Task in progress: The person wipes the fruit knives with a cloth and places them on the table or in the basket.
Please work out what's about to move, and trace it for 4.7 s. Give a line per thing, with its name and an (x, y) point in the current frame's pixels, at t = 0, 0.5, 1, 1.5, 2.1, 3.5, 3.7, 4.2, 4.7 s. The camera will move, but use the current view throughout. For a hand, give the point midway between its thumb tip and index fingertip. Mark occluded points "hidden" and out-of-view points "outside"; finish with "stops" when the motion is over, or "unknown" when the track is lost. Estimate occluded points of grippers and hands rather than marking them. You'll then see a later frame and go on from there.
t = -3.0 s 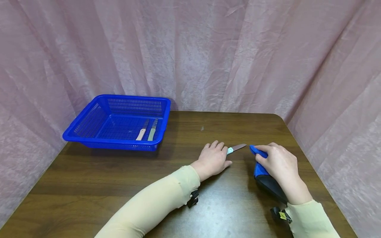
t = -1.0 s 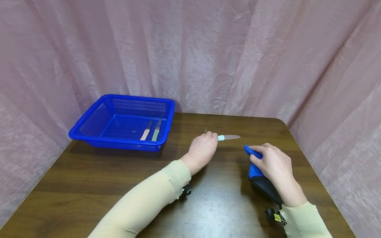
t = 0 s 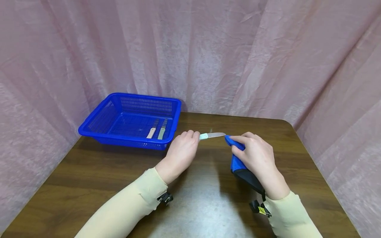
blue and black cloth: (240, 165) (231, 164) (223, 165) (218, 164) (217, 165) (226, 158) (228, 158) (231, 156) (225, 160)
fruit knife with mint-blue handle: (207, 136) (200, 137) stops
right hand: (230, 141) (221, 140) (212, 140) (207, 138) (205, 139) (218, 133) (220, 133) (225, 131) (216, 134)

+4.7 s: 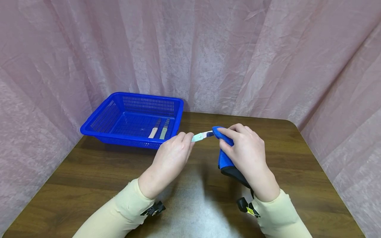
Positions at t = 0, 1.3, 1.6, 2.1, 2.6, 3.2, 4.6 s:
blue and black cloth: (228, 161) (224, 163) (228, 161) (231, 158) stops
right hand: (219, 134) (214, 136) (218, 135) (223, 132) (227, 132) (229, 130) (226, 131)

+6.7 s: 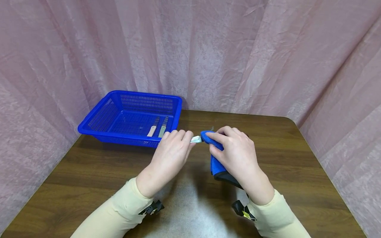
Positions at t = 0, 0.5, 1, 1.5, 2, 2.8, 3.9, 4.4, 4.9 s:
blue and black cloth: (220, 166) (219, 167) (220, 165) (223, 163) (226, 160) (231, 156) (220, 166) stops
right hand: (207, 139) (207, 139) (209, 138) (212, 136) (216, 134) (224, 131) (208, 138) stops

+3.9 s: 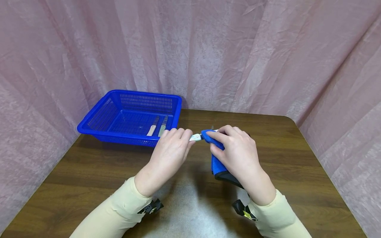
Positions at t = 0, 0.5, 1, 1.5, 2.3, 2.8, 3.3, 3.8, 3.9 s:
blue and black cloth: (220, 165) (220, 166) (221, 164) (225, 161) (230, 157) (234, 155) (236, 154) (237, 157) (236, 158)
right hand: (208, 138) (207, 139) (209, 138) (214, 135) (221, 131) (225, 129) (229, 128) (228, 131) (226, 132)

